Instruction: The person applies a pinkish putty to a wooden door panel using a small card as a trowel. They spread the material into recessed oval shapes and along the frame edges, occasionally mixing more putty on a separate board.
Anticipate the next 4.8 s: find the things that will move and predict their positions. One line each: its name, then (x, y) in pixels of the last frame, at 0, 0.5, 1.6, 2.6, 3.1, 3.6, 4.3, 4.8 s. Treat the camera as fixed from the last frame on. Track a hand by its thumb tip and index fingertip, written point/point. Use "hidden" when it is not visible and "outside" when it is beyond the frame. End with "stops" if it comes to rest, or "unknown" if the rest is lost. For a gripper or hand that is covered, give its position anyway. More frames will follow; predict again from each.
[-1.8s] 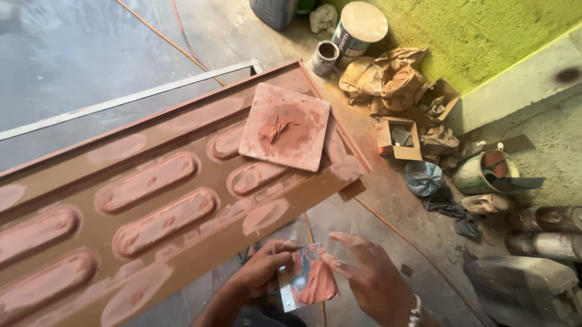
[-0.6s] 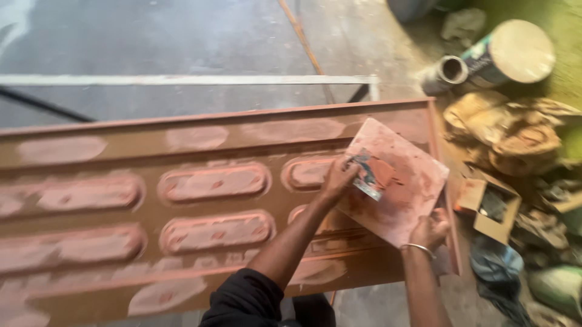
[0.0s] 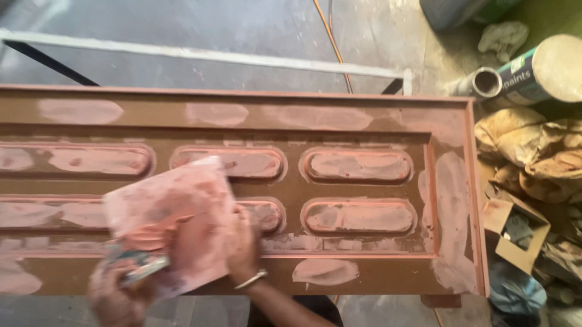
small metal putty card: (144, 254) (264, 200) (304, 165) (304, 173) (304, 192) (337, 246) (331, 254) (281, 220)
square putty mixing board: (173, 229) (164, 218) stops
left hand: (124, 266)/(121, 256) (238, 200)/(247, 187) (288, 164)/(296, 154) (289, 173)/(297, 162) (288, 190)/(295, 183) (323, 222)/(339, 219) (323, 234)/(341, 235) (268, 212)/(280, 202)
right hand: (234, 229)/(238, 206) (319, 182)/(318, 169) (371, 188)/(361, 167) (408, 184)/(403, 163) (418, 186)/(407, 165) (377, 238)/(365, 207) (382, 262)/(361, 237) (337, 237)/(332, 218)

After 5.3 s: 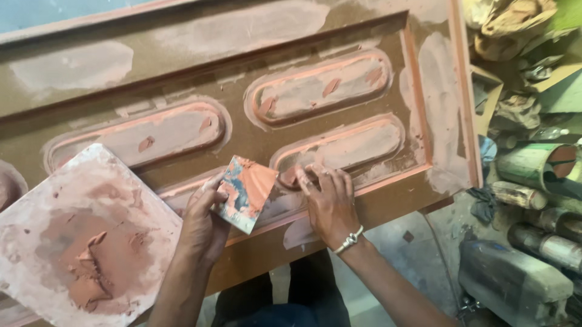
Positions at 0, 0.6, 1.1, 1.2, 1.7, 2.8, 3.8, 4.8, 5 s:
small metal putty card: (246, 193) (261, 189) (286, 183) (287, 185) (307, 181) (353, 204) (394, 218) (419, 198) (395, 167)
left hand: (223, 198)/(232, 171) (238, 191)/(247, 169) (265, 182)/(276, 161) (267, 182)/(279, 162) (284, 176)/(290, 164) (342, 196)/(347, 181) (381, 210)/(382, 200) (406, 180)/(410, 177) (377, 154)/(383, 146)
right hand: (311, 199)/(295, 175) (357, 179)/(341, 158) (394, 161)/(382, 144) (397, 158)/(389, 140) (408, 167)/(398, 147) (447, 207)/(444, 184) (474, 208)/(475, 185) (498, 220)/(483, 210) (475, 144)/(469, 125)

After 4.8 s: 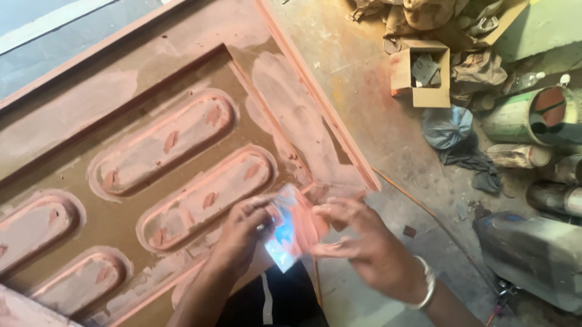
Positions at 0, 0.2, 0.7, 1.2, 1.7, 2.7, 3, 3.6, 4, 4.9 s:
small metal putty card: (291, 227) (259, 200) (237, 181) (238, 169) (234, 161) (124, 21) (129, 36) (149, 59) (194, 83) (182, 110)
left hand: (270, 213)/(281, 206) (232, 194)/(243, 182) (211, 174)/(228, 158) (214, 161)/(230, 147) (210, 155)/(228, 139) (92, 26)/(101, 0) (98, 40)/(108, 17) (120, 64)/(131, 43) (163, 73)/(176, 61) (156, 103)/(171, 90)
right hand: (347, 242)/(317, 239) (320, 159)/(304, 142) (300, 134)/(282, 106) (316, 106)/(303, 87) (307, 93)/(290, 75) (253, 6)/outside (249, 12)/outside (263, 3)/outside (237, 30)/(217, 30) (235, 39)/(209, 28)

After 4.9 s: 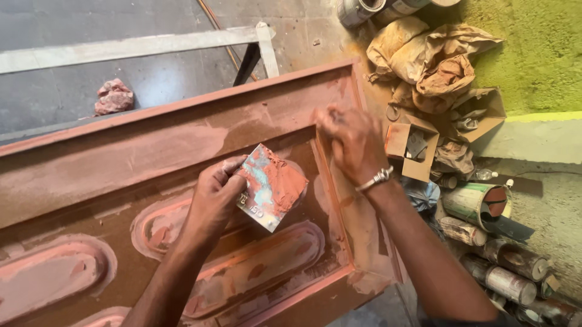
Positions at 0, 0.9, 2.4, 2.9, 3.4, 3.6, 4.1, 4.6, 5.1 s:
small metal putty card: (270, 187) (289, 238) (293, 280) (296, 298) (285, 308) outside outside outside outside
left hand: (247, 174)/(262, 162) (267, 223)/(279, 218) (270, 270)/(282, 261) (276, 287)/(289, 273) (262, 299)/(273, 288) outside/(275, 322) outside outside outside
right hand: (338, 131)/(317, 114) (337, 215)/(333, 199) (368, 257)/(354, 241) (369, 282)/(354, 264) (337, 293)/(339, 275) outside/(351, 318) outside outside outside

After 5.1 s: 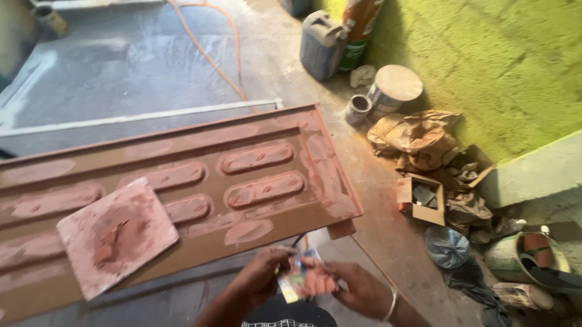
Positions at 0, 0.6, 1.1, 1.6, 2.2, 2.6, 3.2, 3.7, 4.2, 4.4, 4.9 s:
small metal putty card: (306, 277) (172, 256) (88, 286) (93, 239) (105, 243) (127, 259) (173, 229) (378, 232) (412, 174) (409, 146) (403, 123)
square putty mixing board: (117, 237) (117, 237) (117, 237) (117, 237) (137, 224) (151, 231) (130, 231) (142, 227) stops
left hand: (292, 254)/(300, 256) (148, 259)/(156, 252) (63, 284)/(79, 272) (82, 251)/(100, 239) (117, 289)/(99, 275) (110, 278)/(107, 272) (113, 268)/(111, 261) (368, 248)/(368, 242) (396, 169)/(400, 170) (393, 140)/(397, 144) (392, 123)/(391, 118)
right hand: (334, 288)/(321, 264) (187, 268)/(169, 259) (92, 238)/(64, 234) (107, 255)/(100, 228) (106, 254)/(108, 248) (121, 267)/(129, 250) (186, 231)/(174, 224) (392, 237)/(384, 228) (451, 154)/(438, 144) (440, 123)/(427, 117) (410, 108)/(398, 102)

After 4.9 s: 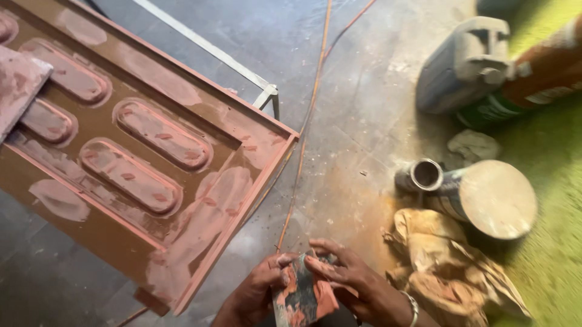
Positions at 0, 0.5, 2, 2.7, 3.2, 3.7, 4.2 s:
small metal putty card: (305, 292) (297, 245) (266, 232) (257, 240) (259, 246) (236, 262) (241, 259)
left hand: (286, 277)/(309, 264) (284, 237)/(293, 233) (255, 239)/(259, 226) (246, 244)/(246, 240) (245, 247)/(250, 247) (226, 269)/(227, 266) (226, 266)/(231, 260)
right hand: (334, 288)/(313, 265) (318, 233)/(305, 233) (281, 197)/(275, 194) (275, 202)/(265, 201) (277, 242)/(261, 250) (249, 240)/(235, 243) (258, 256)/(243, 264)

